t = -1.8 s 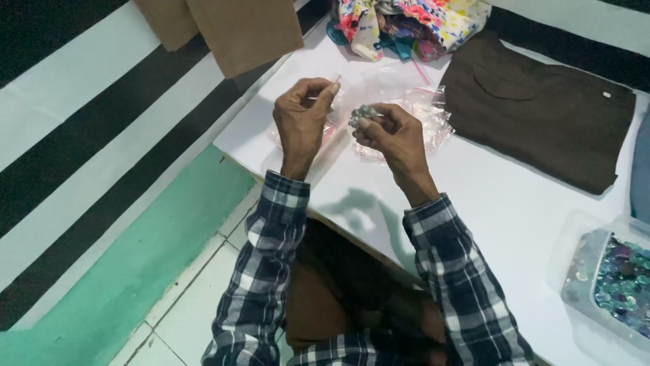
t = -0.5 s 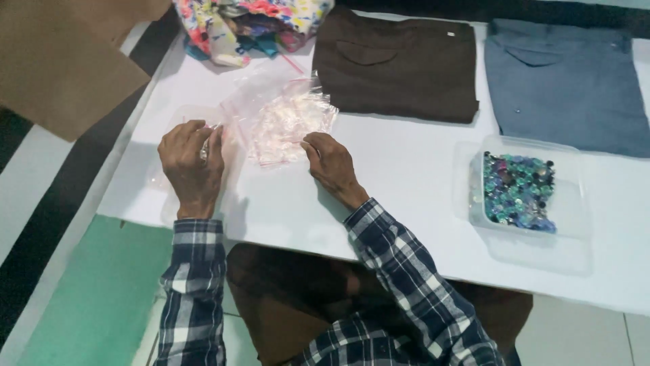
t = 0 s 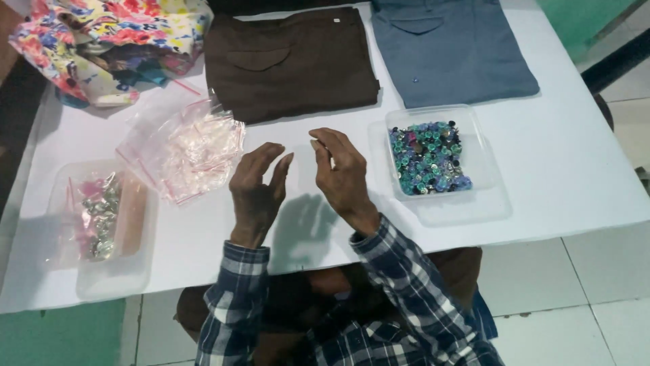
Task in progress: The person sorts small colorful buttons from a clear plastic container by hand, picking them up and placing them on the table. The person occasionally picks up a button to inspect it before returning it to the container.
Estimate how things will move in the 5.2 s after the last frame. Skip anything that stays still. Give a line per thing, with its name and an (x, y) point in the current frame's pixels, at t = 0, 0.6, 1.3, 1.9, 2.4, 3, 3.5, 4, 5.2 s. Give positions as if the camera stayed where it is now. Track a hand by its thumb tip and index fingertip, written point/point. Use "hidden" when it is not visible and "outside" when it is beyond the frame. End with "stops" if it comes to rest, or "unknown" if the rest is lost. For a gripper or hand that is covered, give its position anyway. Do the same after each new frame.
left hand: (288, 156)/(283, 149) (424, 157)/(438, 152) (416, 157)/(426, 156) (416, 153)/(426, 154) (417, 156)/(427, 152) (422, 151)/(434, 147) (445, 148)/(451, 131) (434, 148)/(446, 139) (430, 137)/(441, 129)
right hand: (317, 142)/(311, 131) (464, 159)/(452, 156) (479, 142)/(468, 146) (469, 151)/(461, 150) (465, 160)/(458, 156) (460, 147)/(448, 142) (459, 144)/(450, 137) (458, 171)/(452, 164) (475, 148)/(466, 146)

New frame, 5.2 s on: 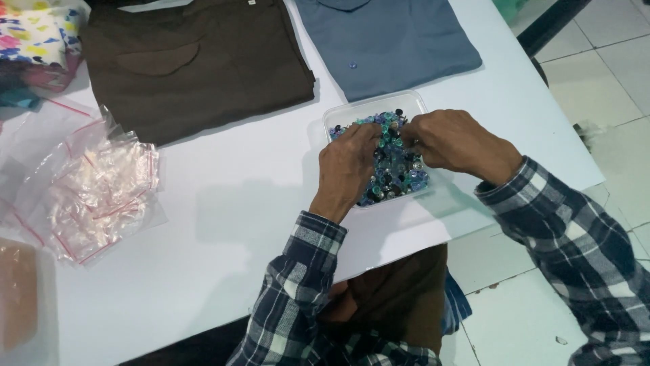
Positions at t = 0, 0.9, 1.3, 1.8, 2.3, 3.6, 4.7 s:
left hand: (372, 141)/(382, 130) (371, 139)/(379, 129) (370, 138)/(379, 128) (372, 137)/(381, 128) (368, 137)/(373, 129) (365, 133)/(370, 123) (366, 143)/(372, 140)
right hand: (422, 147)/(412, 144) (412, 146)/(396, 148) (411, 139)/(395, 139) (418, 136)/(407, 137) (403, 149)/(398, 143) (428, 142)/(423, 137) (413, 138)/(405, 133)

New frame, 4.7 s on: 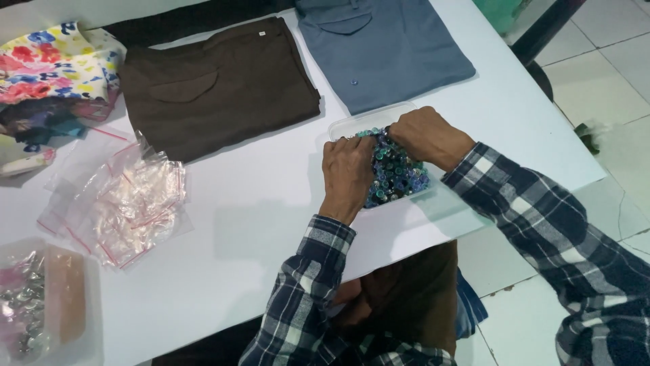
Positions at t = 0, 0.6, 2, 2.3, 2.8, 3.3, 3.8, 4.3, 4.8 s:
right hand: (412, 144)/(404, 140) (405, 130)/(391, 132) (401, 129)/(390, 131) (396, 136)/(386, 132) (400, 139)/(387, 142) (405, 134)/(391, 133) (404, 156)/(401, 149) (399, 162)/(394, 164) (395, 157)/(390, 158)

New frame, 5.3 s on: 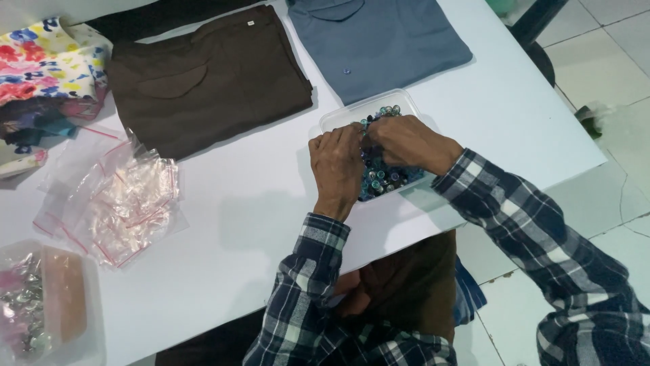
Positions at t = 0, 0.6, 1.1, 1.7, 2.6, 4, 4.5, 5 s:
dark round button: hidden hidden hidden (377, 121) (353, 127) (266, 197) stops
left hand: (358, 137)/(359, 131) (357, 137)/(360, 129) (360, 137)/(365, 128) (359, 137)/(364, 128) (350, 133)/(355, 126) (261, 208)/(260, 197) (270, 200)/(264, 193) (364, 146)/(372, 141)
right hand: (379, 145)/(372, 147) (384, 139)/(375, 141) (383, 136)/(370, 133) (384, 129)/(370, 118) (360, 130)/(350, 121) (274, 198)/(267, 196) (353, 181)/(344, 178) (395, 130)/(395, 127)

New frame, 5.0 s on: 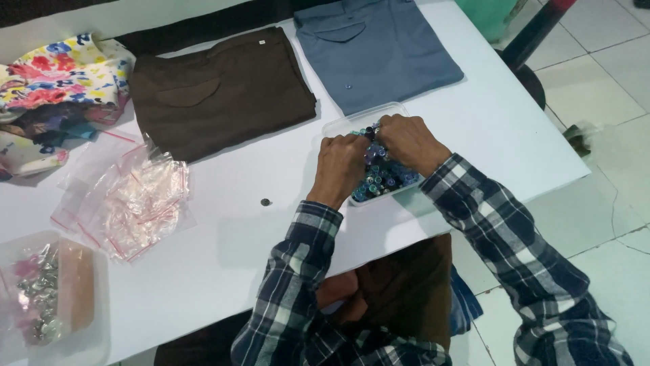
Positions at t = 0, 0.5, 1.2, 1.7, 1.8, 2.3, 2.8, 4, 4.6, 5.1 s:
left hand: (359, 151)/(366, 147) (362, 148)/(366, 132) (361, 142)/(367, 132) stops
right hand: (389, 139)/(388, 135) (379, 130)/(373, 133) (389, 129)/(370, 124) (388, 142)/(382, 132) (400, 143)/(395, 134) (397, 117)/(391, 116) (397, 121)/(390, 126) (394, 138)/(391, 133) (384, 124)/(377, 121) (389, 134)/(384, 130)

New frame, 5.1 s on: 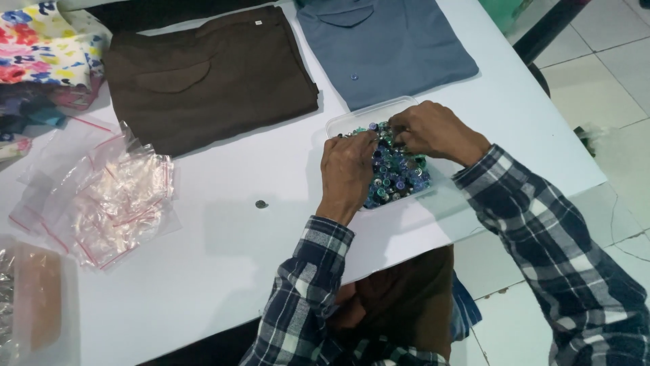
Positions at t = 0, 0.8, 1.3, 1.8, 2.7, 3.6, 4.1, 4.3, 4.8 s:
right hand: (402, 137)/(395, 131) (399, 138)/(394, 136) (407, 148)/(395, 147) (395, 140)/(386, 134) (390, 155)/(382, 159) (419, 137)/(396, 133) (440, 169)/(423, 171) (432, 170)/(415, 172) (432, 159)/(413, 162)

